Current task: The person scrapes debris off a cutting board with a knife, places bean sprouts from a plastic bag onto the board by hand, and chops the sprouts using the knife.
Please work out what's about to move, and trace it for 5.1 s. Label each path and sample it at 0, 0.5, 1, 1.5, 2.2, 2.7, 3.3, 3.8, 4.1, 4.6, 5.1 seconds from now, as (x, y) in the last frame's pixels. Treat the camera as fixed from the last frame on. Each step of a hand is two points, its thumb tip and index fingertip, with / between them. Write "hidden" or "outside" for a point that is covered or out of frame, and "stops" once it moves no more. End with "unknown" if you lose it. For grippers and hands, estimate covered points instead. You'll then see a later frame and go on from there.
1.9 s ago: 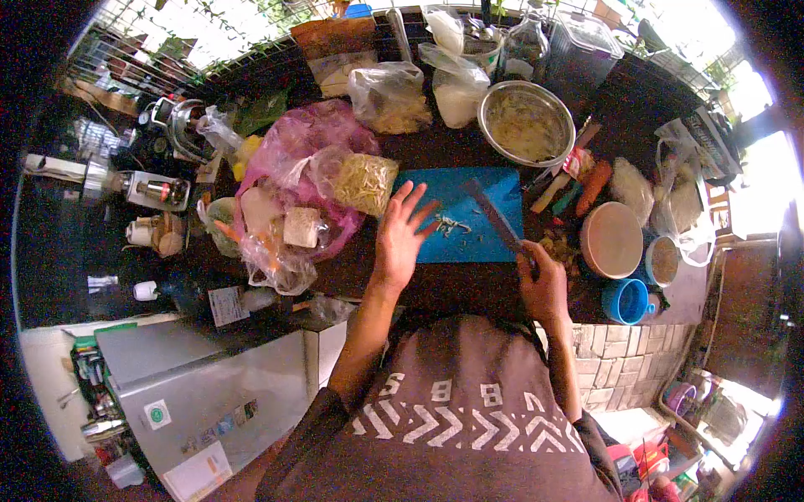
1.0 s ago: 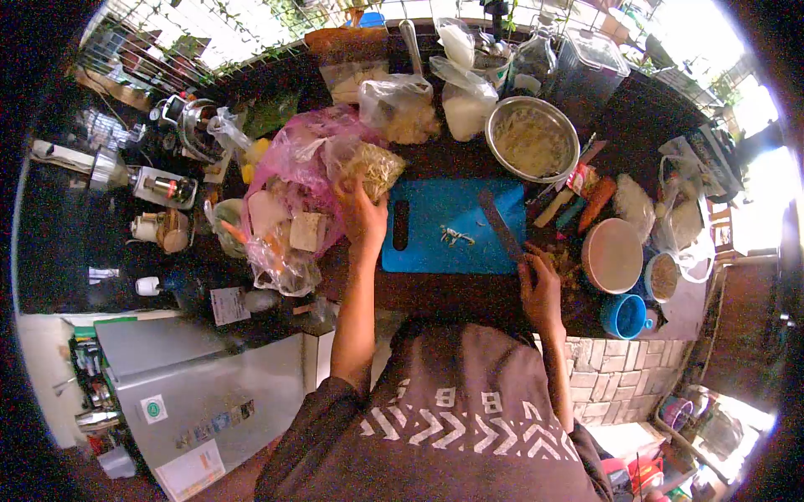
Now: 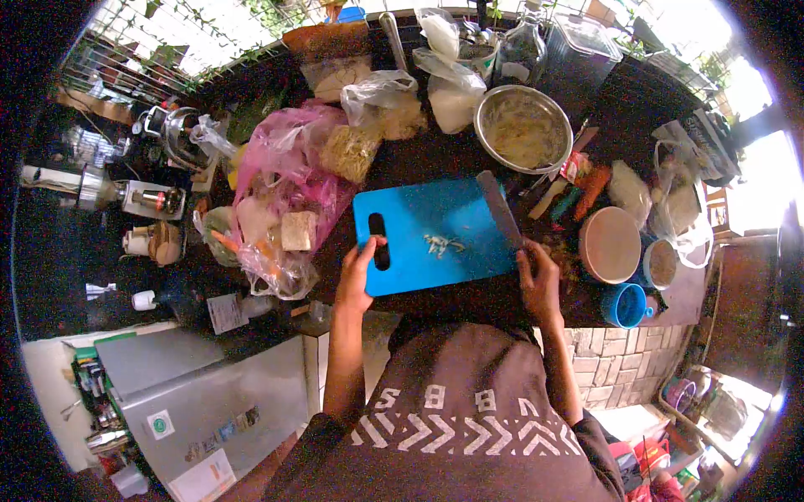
blue plastic cutting board: (437, 235) (415, 203) (456, 144) (464, 140) (423, 170) (421, 246) (452, 243) (453, 239) (457, 238) (450, 247) (450, 247)
kitchen knife: (505, 220) (523, 195) (462, 191) (550, 143) (537, 161) (489, 203) (530, 167) (555, 206) (541, 157) (518, 225) (484, 220)
small chopped vegetable bits: (442, 245) (419, 213) (475, 144) hidden hidden hidden hidden hidden hidden hidden hidden
left hand: (376, 241)/(384, 238) (318, 222)/(332, 213) (379, 141)/(396, 141) (399, 132)/(413, 133) (328, 190)/(347, 179) (347, 249)/(355, 243) (390, 237)/(391, 226) (391, 231)/(388, 217) (389, 230)/(373, 207) (373, 218)/(359, 199) (346, 163)/(333, 162)
right hand: (521, 252)/(522, 242) (535, 243)/(538, 225) (502, 242)/(491, 213) (560, 190)/(560, 164) (546, 213)/(551, 188) (511, 250)/(507, 228) (536, 198)/(542, 183) (558, 242)/(568, 222) (551, 203)/(552, 183) (531, 270)/(532, 252) (505, 261)/(503, 236)

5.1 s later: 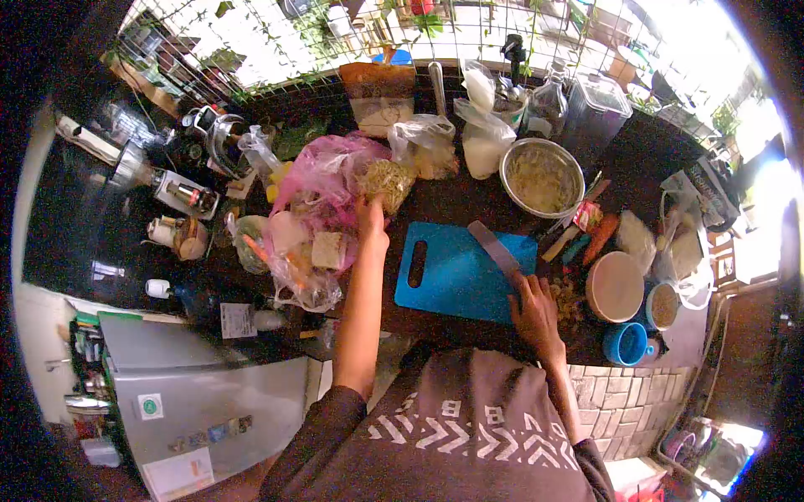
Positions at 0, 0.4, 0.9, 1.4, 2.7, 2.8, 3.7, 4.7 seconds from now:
kitchen knife: (501, 259) (500, 261) (513, 288) stops
clear plastic bag of bean sprouts: (383, 184) (381, 182) (399, 207) (441, 236) (455, 249) stops
left hand: (381, 194)/(368, 192) (394, 180)/(355, 164) (416, 222)/(379, 200) (457, 262)/(432, 219) (471, 271)/(452, 220) (474, 271)/(451, 222) (468, 274)/(449, 220) (467, 273)/(451, 229)
right hand: (517, 299)/(517, 275) (514, 298)/(515, 271) (476, 279)/(464, 255) (473, 225)/(459, 208) (477, 246)/(468, 235) (476, 249)/(467, 239) (475, 260)/(463, 242) (469, 253)/(455, 240)

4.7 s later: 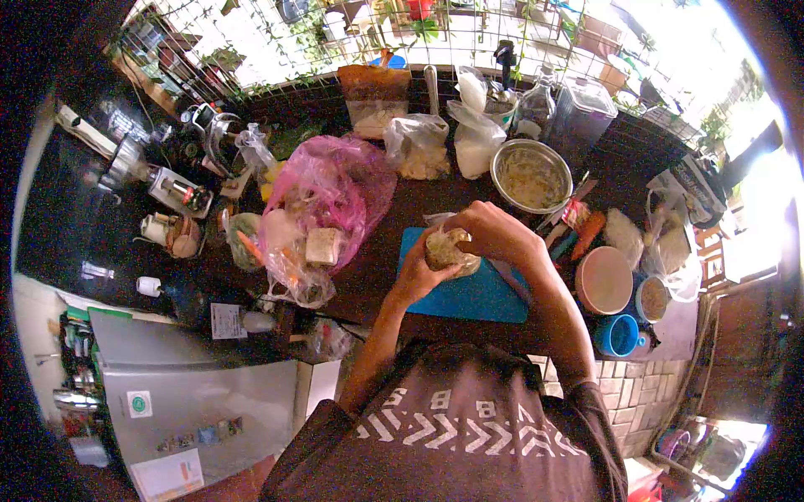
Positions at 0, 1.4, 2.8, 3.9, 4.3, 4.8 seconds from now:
clear plastic bag of bean sprouts: (448, 248) (450, 246) (446, 229) (440, 228) (440, 224) (447, 226)
left hand: (459, 268)/(444, 225) (457, 257)/(440, 219) (443, 237)/(427, 199) (457, 241)/(441, 204) (439, 234)/(431, 213) (441, 231)/(437, 213)
right hand: (462, 247)/(448, 234) (454, 251)/(444, 238) (470, 249)/(466, 238) (450, 228)/(442, 215) (458, 226)/(451, 213) (470, 240)/(464, 227)

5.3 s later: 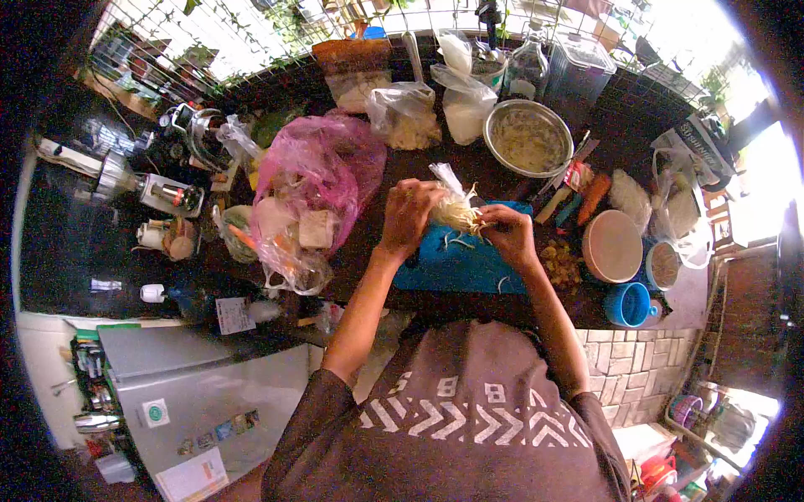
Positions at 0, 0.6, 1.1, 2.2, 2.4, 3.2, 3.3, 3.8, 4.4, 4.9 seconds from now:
clear plastic bag of bean sprouts: (450, 206) (428, 189) (394, 189) (399, 187) (400, 189) (375, 217) (373, 221) (363, 225) (365, 217) (363, 198)
handful of bean sprouts: (467, 220) (462, 234) (459, 236) (459, 237) stops
left hand: (434, 205)/(443, 192) (415, 201)/(422, 183) (384, 190)/(369, 172) (382, 176)/(373, 169) (379, 178)/(377, 171) (344, 211)/(335, 206) (346, 215)/(334, 209) (334, 217)/(330, 209) (321, 199)/(319, 197) (338, 172)/(331, 158)
right hand: (479, 230)/(476, 220) (489, 245)/(482, 234) (479, 253)/(468, 240) (471, 241)/(464, 234) (448, 206)/(442, 194) (363, 196)/(359, 188) (358, 203)/(352, 196) (353, 208)/(342, 202) (370, 211)/(361, 205) (372, 195)/(370, 191)

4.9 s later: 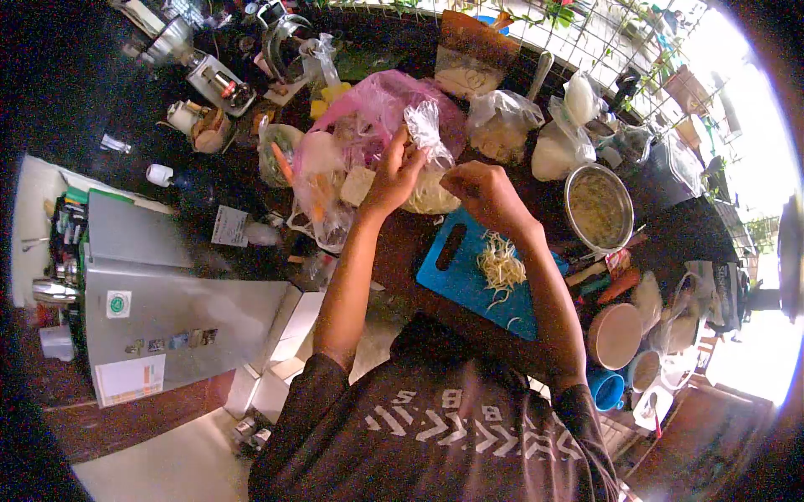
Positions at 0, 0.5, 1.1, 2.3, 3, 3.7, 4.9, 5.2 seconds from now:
kitchen knife: (543, 275) (543, 275) (543, 275) (543, 275) (543, 275) (557, 267) (550, 268) (554, 282)
clear plastic bag of bean sprouts: (430, 182) (426, 183) (425, 180) (432, 162) stops
left hand: (427, 150)/(424, 132) (417, 146)/(415, 140) (412, 135)/(410, 135) (480, 257)/(496, 236) (495, 285)/(512, 260) (501, 298)/(514, 254) (497, 275)/(507, 245) (494, 279)/(506, 257)
right hand: (448, 189)/(447, 183) (432, 169)/(424, 158) (448, 175)/(437, 165) (510, 265)/(511, 245) (526, 304)/(542, 276) (530, 307)/(541, 282) (535, 309)/(544, 297) (542, 320)/(548, 315)

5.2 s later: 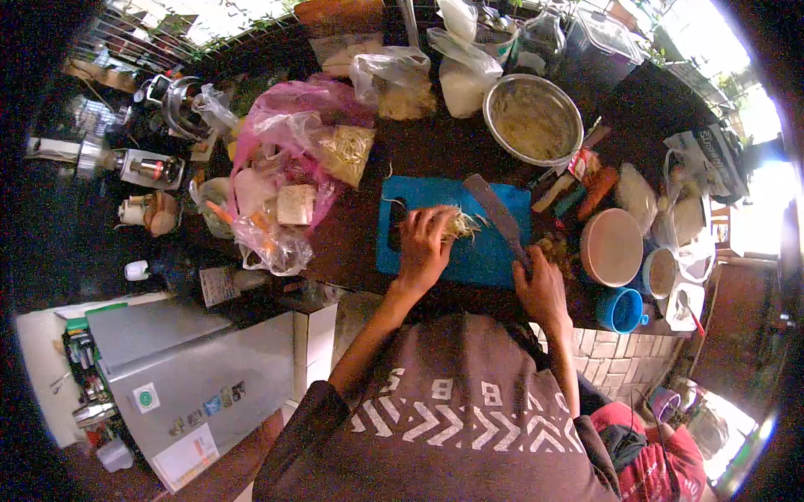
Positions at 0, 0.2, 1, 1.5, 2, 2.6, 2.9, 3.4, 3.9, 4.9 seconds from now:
kitchen knife: (502, 221) (505, 228) (486, 233) (500, 221) (506, 226) (493, 234) (494, 232) (491, 238) (486, 232) (479, 243)
left hand: (453, 238)/(454, 211) (459, 237)/(449, 205) (480, 241)/(453, 202) (470, 230)/(469, 202) (472, 230)/(468, 207) (466, 231)/(461, 213) (467, 228)/(465, 213) (465, 226)/(466, 210) (463, 219)/(457, 211) (456, 224)/(457, 207)
right hand: (518, 262)/(525, 253) (517, 262)/(525, 269) (493, 274)/(503, 262) (505, 264)/(512, 257) (509, 271)/(516, 262) (499, 277)/(506, 268) (499, 275)/(507, 265) (504, 277)/(508, 253) (500, 284)/(502, 239) (501, 286)/(492, 246)

